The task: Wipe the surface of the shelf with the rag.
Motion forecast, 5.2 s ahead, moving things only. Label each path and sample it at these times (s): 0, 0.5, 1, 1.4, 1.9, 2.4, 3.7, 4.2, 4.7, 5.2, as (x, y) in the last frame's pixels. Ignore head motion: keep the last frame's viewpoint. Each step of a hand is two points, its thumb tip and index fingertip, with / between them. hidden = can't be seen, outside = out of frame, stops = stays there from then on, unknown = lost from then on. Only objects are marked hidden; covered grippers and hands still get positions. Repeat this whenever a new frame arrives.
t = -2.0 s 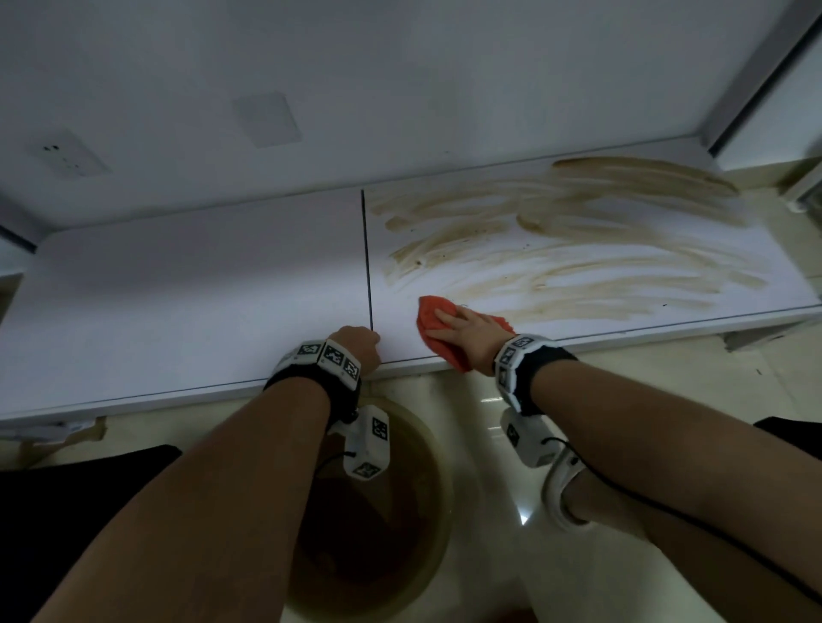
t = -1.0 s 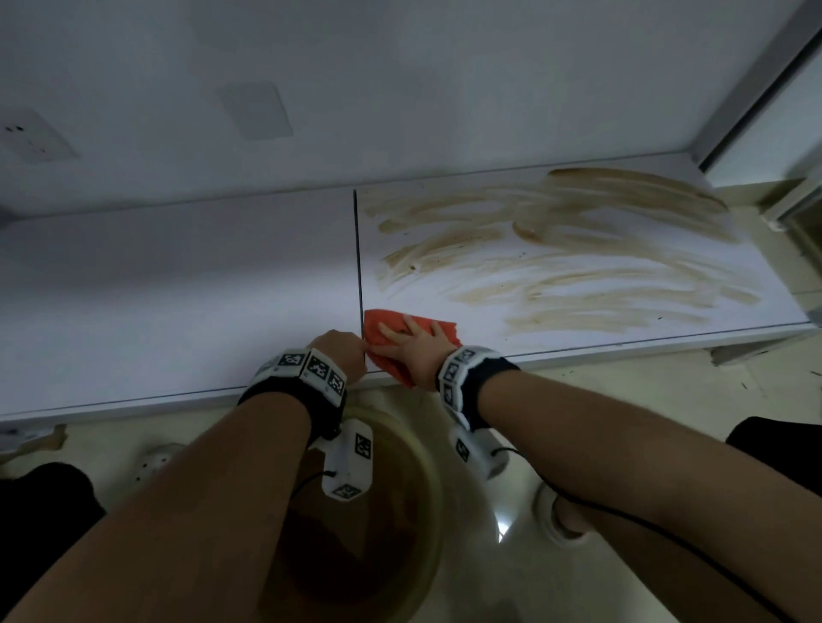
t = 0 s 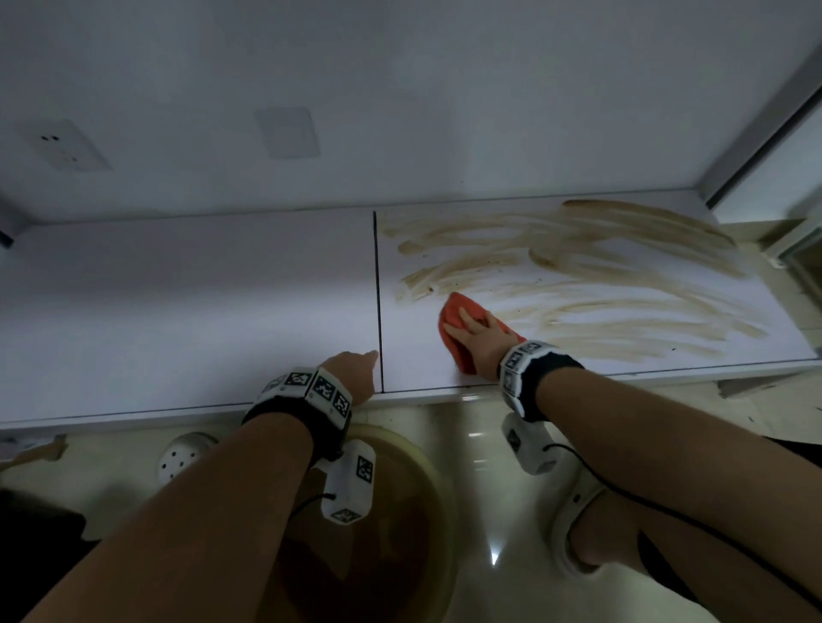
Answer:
red rag: (467, 329) (422, 350) (480, 351) (448, 327) (423, 361) (451, 366) (390, 341) (446, 325) (428, 315) (407, 338)
left hand: (359, 376)/(369, 347) (365, 378)/(372, 354) (371, 360)/(373, 363) (374, 358)/(379, 359) (373, 366)/(380, 364) (450, 352)/(426, 357) (392, 326)/(402, 305) (448, 308)/(465, 285) (427, 298)/(442, 274) (407, 326)/(435, 313)
right hand: (472, 366)/(443, 326) (436, 392)/(394, 351) (488, 393)/(446, 352) (462, 365)/(420, 327) (434, 399)/(391, 360) (506, 330)/(475, 307) (499, 295)/(469, 293) (504, 290)/(477, 290) (527, 293)/(496, 295) (527, 302)/(500, 299)

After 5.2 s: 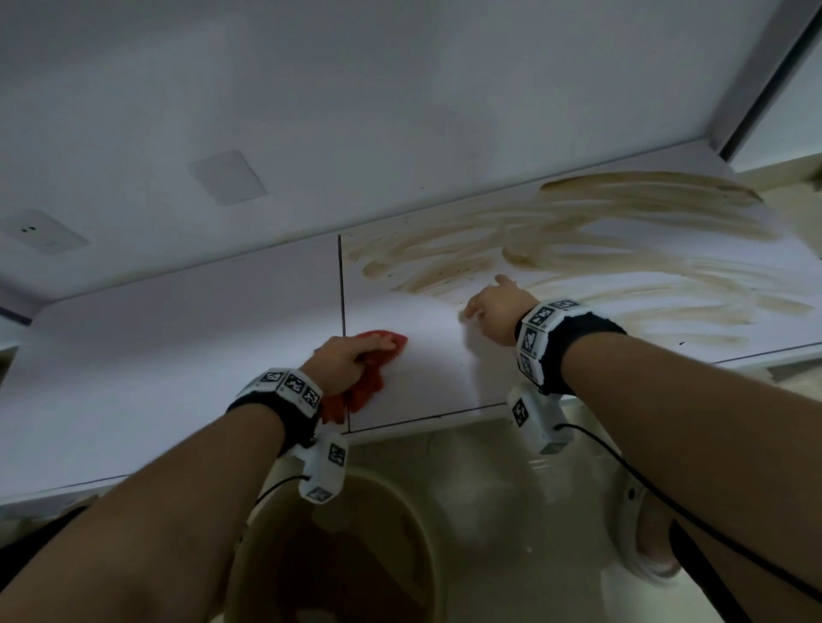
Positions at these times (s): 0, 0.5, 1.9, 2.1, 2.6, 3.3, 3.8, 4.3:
red rag: (366, 372) (422, 364) (434, 379) (420, 389) (398, 399) (414, 355) (417, 344) (363, 336)
left hand: (364, 360)/(395, 340) (452, 349)/(461, 359) (427, 379)/(471, 371) (411, 359)/(442, 351) (307, 389)/(333, 367) stops
right hand: (489, 316)/(464, 314) (490, 316)/(462, 312) (507, 338)/(478, 328) (485, 345)/(458, 328) (421, 380)/(409, 364) (409, 397)/(408, 352) (427, 376)/(398, 343) (380, 370)/(348, 340)

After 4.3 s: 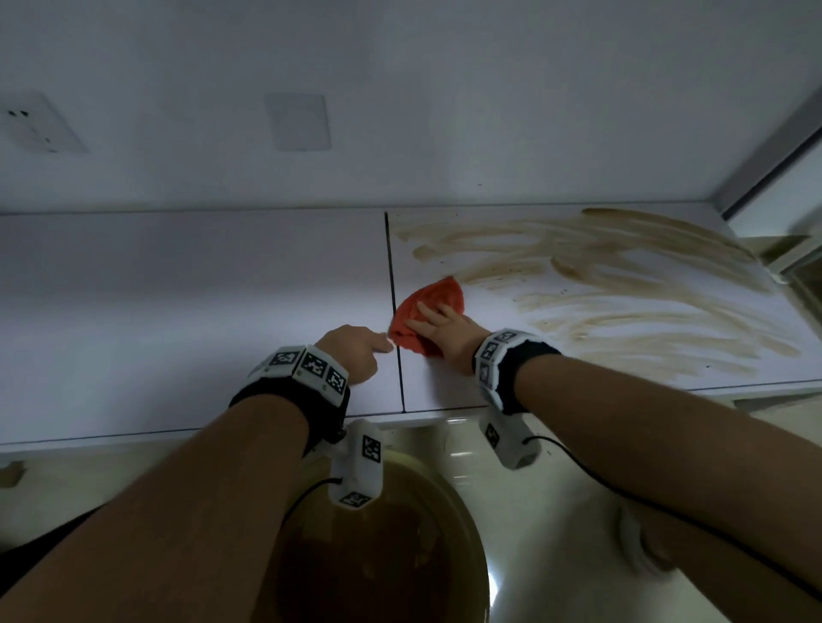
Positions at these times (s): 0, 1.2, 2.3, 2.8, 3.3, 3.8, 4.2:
red rag: (425, 315) (414, 307) (400, 257) (393, 274) (413, 267) (399, 238) (382, 256)
left hand: (368, 355)/(391, 338) (341, 320)/(351, 312) (323, 301)/(333, 294) (326, 299)/(335, 289) (320, 290)/(330, 280) (318, 286)/(330, 284) (313, 289)/(323, 283)
right hand: (440, 352)/(406, 317) (417, 340)/(405, 293) (407, 286)/(384, 253) (402, 306)/(375, 268) (415, 300)/(393, 264) (402, 264)/(388, 232) (393, 283)/(366, 250)

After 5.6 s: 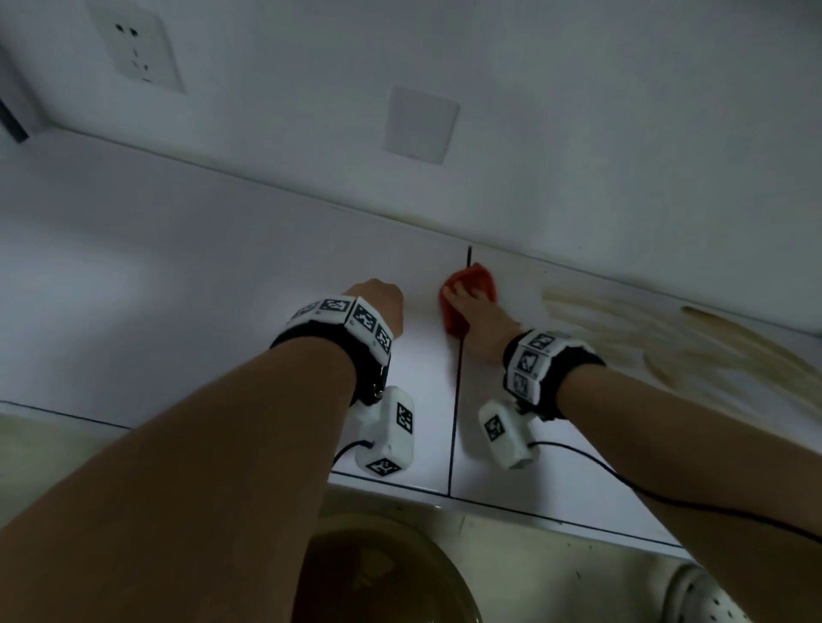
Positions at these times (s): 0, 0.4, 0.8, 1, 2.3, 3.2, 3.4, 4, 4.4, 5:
red rag: (466, 298) (514, 290) (467, 309) (490, 297) (506, 357) (571, 384) (604, 410) (602, 403) (544, 445) (634, 468)
left hand: (381, 315)/(385, 319) (380, 317)/(386, 319) (390, 317)/(390, 316) (413, 320)/(416, 310) (431, 367)/(445, 351) (457, 407)/(453, 407) (461, 414)/(457, 417) (463, 424)/(449, 422) (471, 430)/(457, 436) (489, 447)/(475, 435)
right hand: (467, 333)/(449, 284) (507, 316)/(499, 277) (466, 345)/(447, 296) (487, 333)/(472, 287) (510, 402)/(483, 344) (577, 431)/(545, 371) (601, 458)/(572, 391) (596, 450)/(575, 385) (541, 505)/(509, 430) (635, 524)/(594, 447)

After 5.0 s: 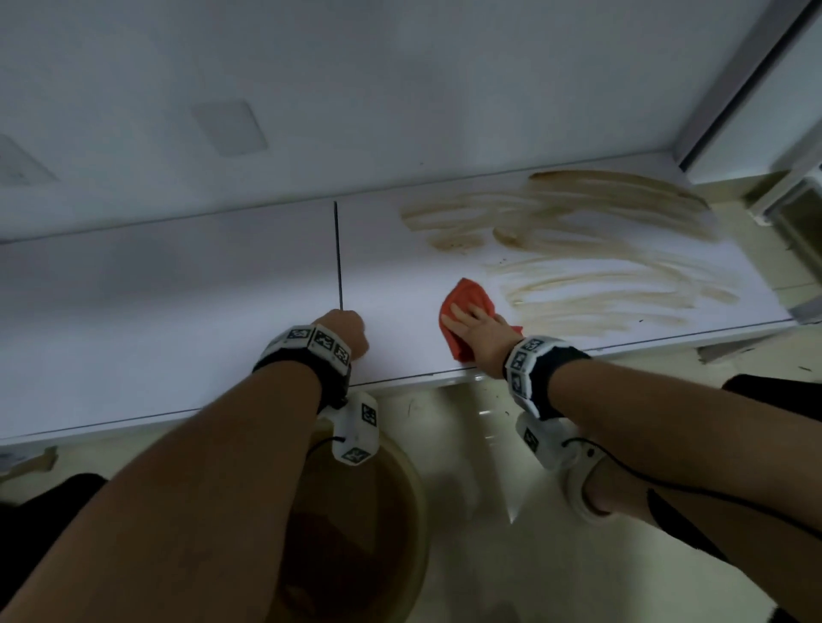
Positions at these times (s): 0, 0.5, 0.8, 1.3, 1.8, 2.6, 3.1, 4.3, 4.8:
red rag: (467, 317) (460, 314) (476, 334) (493, 329) (463, 341) (495, 329) (511, 341) (597, 309) (541, 318)
left hand: (353, 342)/(354, 339) (374, 334)/(393, 321) (390, 338)/(406, 323) (403, 347)/(426, 324) (419, 350)/(430, 336) (423, 342)/(429, 338) (430, 336)/(430, 337) (458, 330)/(473, 332) (464, 334)/(470, 332)
right hand: (475, 354)/(440, 314) (472, 354)/(436, 312) (492, 372)/(447, 336) (506, 365)/(465, 327) (473, 378)/(435, 343) (509, 366)/(469, 327) (519, 378)/(482, 339) (600, 345)/(569, 299) (549, 352)/(515, 312)

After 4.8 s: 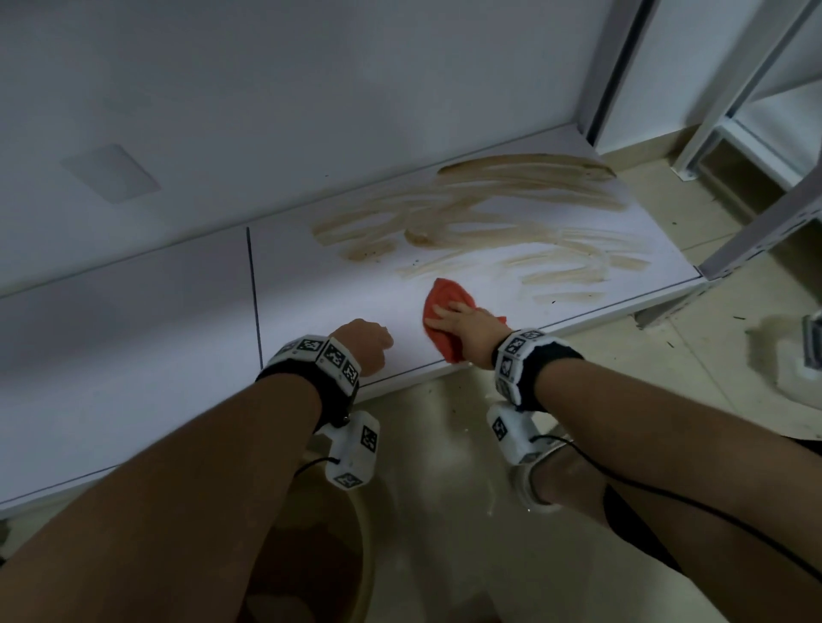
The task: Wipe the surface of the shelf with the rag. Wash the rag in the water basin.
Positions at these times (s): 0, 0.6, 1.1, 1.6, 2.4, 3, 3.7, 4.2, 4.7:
red rag: (450, 317) (423, 309) (413, 299) (350, 309) (313, 302) (293, 422) (175, 526) (226, 560) (253, 574)
left hand: (372, 347)/(385, 342) (353, 334)/(371, 323) (303, 370)/(323, 350) (279, 374)/(302, 345) (219, 397)/(234, 368) (194, 434)/(211, 389) (111, 557)/(105, 574) (167, 590)/(159, 603) (221, 598)/(242, 556)
right hand: (461, 351)/(425, 315) (421, 353)/(392, 315) (425, 330)/(389, 299) (361, 345)/(324, 317) (325, 335)/(288, 309) (312, 414)/(270, 417) (161, 491)/(135, 492) (232, 521)/(218, 525) (271, 552)/(267, 555)

